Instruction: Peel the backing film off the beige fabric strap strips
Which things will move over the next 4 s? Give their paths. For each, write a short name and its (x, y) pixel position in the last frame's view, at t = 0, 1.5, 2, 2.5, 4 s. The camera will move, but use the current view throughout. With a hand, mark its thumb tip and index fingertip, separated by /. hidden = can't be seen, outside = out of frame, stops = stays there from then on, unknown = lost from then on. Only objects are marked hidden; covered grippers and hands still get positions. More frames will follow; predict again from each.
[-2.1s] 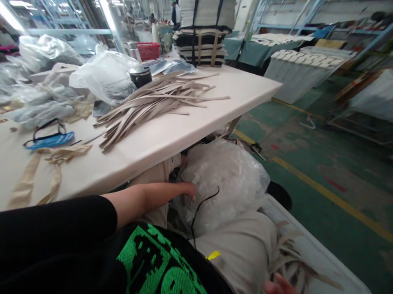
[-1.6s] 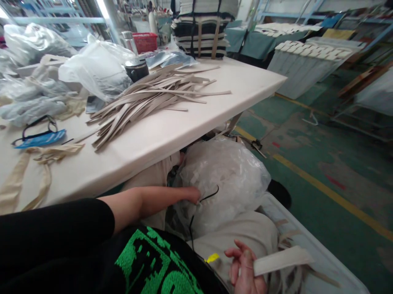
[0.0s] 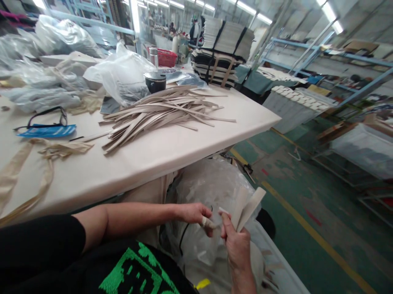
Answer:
beige fabric strap: (246, 212) hidden (214, 236) (217, 232) (214, 223)
clear plastic film sleeve: (217, 218) (207, 199) (211, 208) (213, 193) (208, 184)
left hand: (217, 230)/(215, 233) (211, 195)/(209, 203) (215, 214)/(214, 218) (218, 216)/(219, 220) (215, 202)/(220, 207)

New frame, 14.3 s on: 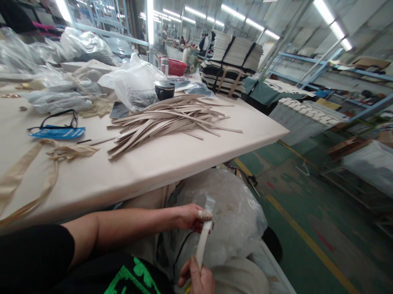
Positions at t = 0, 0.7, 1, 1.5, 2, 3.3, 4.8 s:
beige fabric strap: (202, 245) (217, 235) (220, 233) (216, 231) (215, 231) (217, 239) (189, 245)
clear plastic film sleeve: (209, 209) (205, 204) (206, 202) (208, 206) (205, 211) (204, 205) (200, 193)
left hand: (212, 218)/(210, 223) (213, 214)/(214, 218) (215, 220)/(217, 226) (216, 224)/(216, 229) (217, 228)/(216, 235) (213, 221)/(214, 238) (209, 204)/(208, 194)
right hand: (192, 254)/(181, 275) (226, 249)/(230, 234) (232, 251)/(234, 234) (223, 244)/(226, 229) (223, 240)/(228, 226) (231, 251)/(231, 233) (224, 255)/(219, 253)

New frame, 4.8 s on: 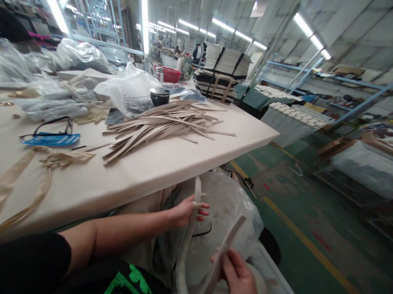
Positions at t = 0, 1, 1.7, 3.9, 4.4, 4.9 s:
beige fabric strap: (186, 249) (215, 230) (240, 274) hidden hidden hidden
left hand: (205, 206)/(205, 197) (212, 236)/(213, 245) (209, 275)/(201, 281) (207, 261)/(209, 262) (210, 193)/(212, 194) (208, 180)/(210, 182)
right hand: (221, 256)/(216, 256) (222, 239)/(219, 237) (275, 281)/outside unknown

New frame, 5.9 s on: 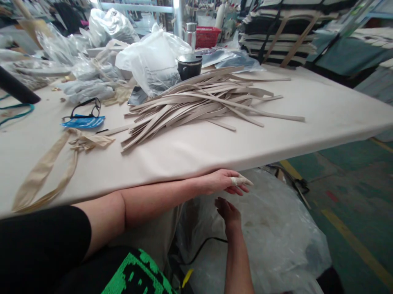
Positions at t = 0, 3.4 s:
left hand: (248, 182)/(250, 186) (247, 203)/(251, 191)

